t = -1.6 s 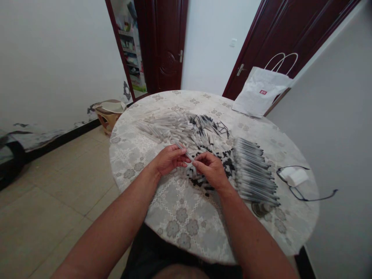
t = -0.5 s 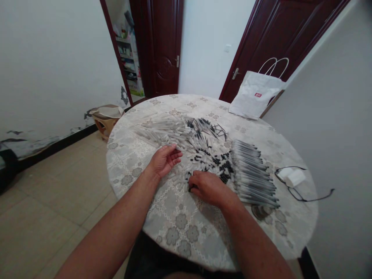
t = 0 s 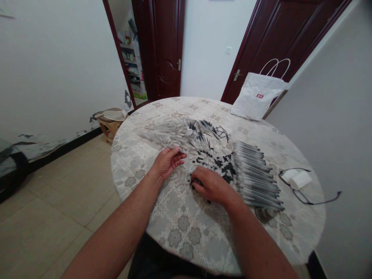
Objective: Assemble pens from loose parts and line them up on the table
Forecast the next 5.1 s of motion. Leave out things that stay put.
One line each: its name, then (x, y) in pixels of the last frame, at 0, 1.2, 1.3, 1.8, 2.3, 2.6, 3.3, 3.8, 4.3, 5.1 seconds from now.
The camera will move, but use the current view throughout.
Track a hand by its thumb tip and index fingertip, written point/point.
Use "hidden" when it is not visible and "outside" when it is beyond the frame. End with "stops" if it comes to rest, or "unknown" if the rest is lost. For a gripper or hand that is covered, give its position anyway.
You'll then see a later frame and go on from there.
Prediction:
translucent pen: (178, 152) (184, 152) (184, 153) (185, 154) (186, 156) (187, 156) (187, 155) (186, 156) (185, 156) (200, 157)
black pen tip: (191, 182) (199, 159) (199, 159) (199, 160) (199, 161) (200, 163) (200, 161) (199, 161) (199, 161) hidden
left hand: (181, 148)/(177, 151) (188, 154)/(185, 151) (188, 154)/(185, 151) (189, 155)/(185, 152) (188, 155)/(186, 154) (189, 156)/(187, 155) (188, 155)/(187, 154) (188, 155)/(187, 155) (189, 155)/(187, 155) (182, 160)/(186, 158)
right hand: (196, 183)/(193, 182) (199, 162)/(200, 161) (199, 163)/(200, 161) (200, 163)/(199, 161) (200, 163)/(200, 160) (202, 162)/(199, 171) (201, 163)/(200, 164) (201, 164)/(200, 163) (201, 164)/(200, 165) (212, 158)/(208, 160)

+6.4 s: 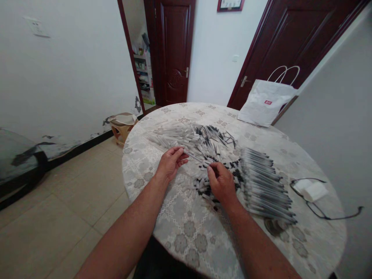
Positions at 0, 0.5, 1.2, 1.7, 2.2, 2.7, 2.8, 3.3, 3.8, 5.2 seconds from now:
translucent pen: (199, 161) (196, 160) (197, 163) (263, 180) (262, 182) hidden hidden hidden hidden hidden
translucent pen cap: (181, 151) (184, 150) (192, 155) hidden hidden hidden hidden hidden hidden hidden
bunch of pen refills: hidden hidden hidden hidden hidden hidden (206, 145) (206, 145) (203, 144) (201, 162)
left hand: (183, 149)/(182, 149) (185, 150)/(184, 148) (194, 155)/(193, 152) (193, 155)/(191, 157) (193, 158)/(191, 161) (190, 159)/(190, 162) (190, 159)/(190, 162) (189, 160)/(190, 163) (188, 160)/(189, 162) (191, 163)/(192, 163)
right hand: (209, 168)/(208, 169) (203, 170)/(200, 166) (203, 170)/(201, 171) (254, 179)/(250, 178) (277, 188)/(271, 186) (230, 167)/(229, 164) (218, 161)/(219, 155) (197, 148)/(206, 141) (199, 146)/(205, 142) (207, 175)/(206, 168)

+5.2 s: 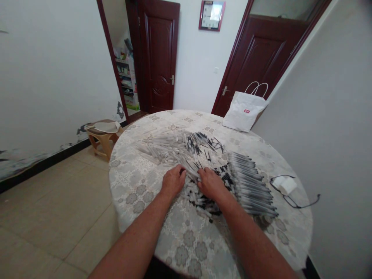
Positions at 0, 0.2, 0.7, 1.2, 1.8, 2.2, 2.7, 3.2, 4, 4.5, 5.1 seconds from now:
bunch of pen refills: (195, 170) (194, 172) (201, 176) stops
black ink refill: hidden hidden (203, 179) (203, 177) (205, 175) (210, 168) (203, 171) (206, 167) (206, 168) (203, 175) hidden
translucent pen barrel: hidden hidden hidden hidden hidden (192, 174) (193, 170) (177, 160) (180, 161) (193, 170) (199, 177)
left hand: (185, 172)/(186, 171) (185, 171)/(186, 171) (189, 174)/(190, 172) (194, 179)/(193, 176) (193, 178)/(193, 173) (195, 175)/(194, 173) (197, 171)/(198, 173) (173, 156)/(173, 158) (176, 156)/(175, 158) (193, 168)/(192, 168) (196, 174)/(198, 175)
right hand: (201, 182)/(200, 175) (201, 187)/(198, 177) (213, 185)/(206, 180) (214, 180)/(210, 178) (216, 176)/(212, 176) (220, 173)/(215, 171) (212, 176)/(207, 173) (221, 176)/(215, 172) (221, 176)/(215, 172) (210, 180)/(206, 176) (210, 187)/(205, 180)

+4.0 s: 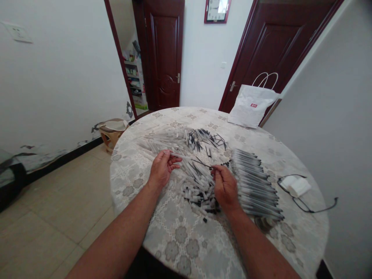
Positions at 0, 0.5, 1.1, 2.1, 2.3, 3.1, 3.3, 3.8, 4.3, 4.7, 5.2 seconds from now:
black ink refill: (202, 164) (198, 171) hidden hidden hidden hidden hidden hidden hidden hidden hidden
translucent pen barrel: (175, 156) (187, 165) (192, 172) (193, 176) (185, 166) (180, 160) (181, 160) stops
left hand: (171, 151)/(171, 153) (187, 163)/(188, 164) (190, 169)/(192, 171) (192, 173)/(194, 175) (184, 163)/(186, 165) (176, 156)/(177, 158) (179, 157)/(179, 159) (181, 157)/(180, 161) stops
right hand: (217, 172)/(211, 169) (205, 177)/(201, 172) (203, 183)/(199, 176) (201, 180)/(199, 177) (213, 170)/(210, 171) (207, 185)/(202, 180) (206, 184)/(202, 181) (208, 181)/(205, 177) (210, 181)/(207, 177) (211, 188)/(208, 187) (208, 194)/(207, 192)

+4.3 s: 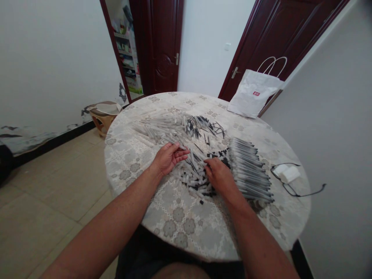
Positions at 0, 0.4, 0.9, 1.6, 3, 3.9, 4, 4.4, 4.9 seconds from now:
left hand: (180, 144)/(178, 148) (180, 144)/(177, 147) (181, 145)/(178, 148) (180, 144)/(178, 147) (181, 145)/(179, 148) (183, 146)/(181, 149) (183, 146)/(182, 149) (184, 147)/(183, 149) (190, 153)/(190, 151)
right hand: (207, 167)/(204, 163) (208, 174)/(205, 173) (205, 179)/(204, 177) (207, 169)/(204, 169) (203, 165)/(205, 166) (204, 166)/(206, 167) (203, 167)/(205, 167) (205, 161)/(204, 160) (201, 161)/(201, 158)

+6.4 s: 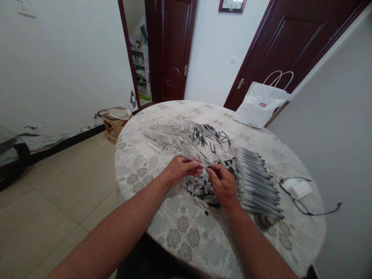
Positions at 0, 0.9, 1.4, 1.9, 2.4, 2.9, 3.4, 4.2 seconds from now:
translucent pen barrel: (195, 162) (195, 161) (195, 161) (195, 162) (196, 162) (198, 164) (205, 164) (204, 164)
left hand: (199, 164)/(200, 163) (199, 163)/(200, 162) (200, 165)/(200, 163) (200, 166)/(200, 164) (201, 167)/(201, 166) (202, 167)/(201, 170) (172, 181)/(176, 174) (179, 149)/(179, 146)
right hand: (209, 170)/(208, 169) (210, 171)/(210, 168) (209, 172)/(209, 169) (210, 172)/(209, 172) (210, 170)/(209, 179) (208, 173)/(205, 171) (214, 171)/(212, 168) (212, 174)/(208, 170)

